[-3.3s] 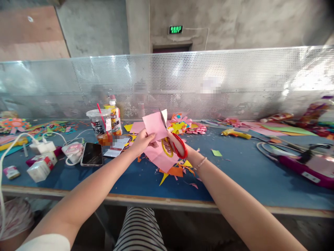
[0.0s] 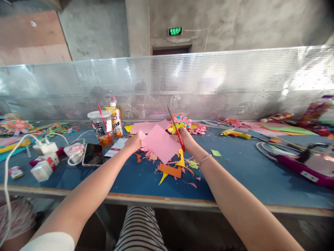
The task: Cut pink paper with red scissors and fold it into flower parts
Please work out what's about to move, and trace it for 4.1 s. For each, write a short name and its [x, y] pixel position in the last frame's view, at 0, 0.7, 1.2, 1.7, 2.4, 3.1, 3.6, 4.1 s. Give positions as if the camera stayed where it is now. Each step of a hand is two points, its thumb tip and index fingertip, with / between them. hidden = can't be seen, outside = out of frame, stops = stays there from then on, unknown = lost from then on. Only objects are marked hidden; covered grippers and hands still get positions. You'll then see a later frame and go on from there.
pink paper sheet: [161, 144] [164, 145] [137, 112] [150, 116] [145, 113] [145, 117] [145, 115] [147, 116]
red-handled scissors: [177, 131] [182, 126] [176, 131] [170, 135] stops
left hand: [141, 141]/[140, 136] [154, 141]/[152, 142] [136, 122]/[135, 124] [144, 126]/[143, 128] [142, 125]/[140, 126] [144, 127]/[143, 128] stops
right hand: [169, 137]/[176, 133] [173, 130]/[182, 128] unknown

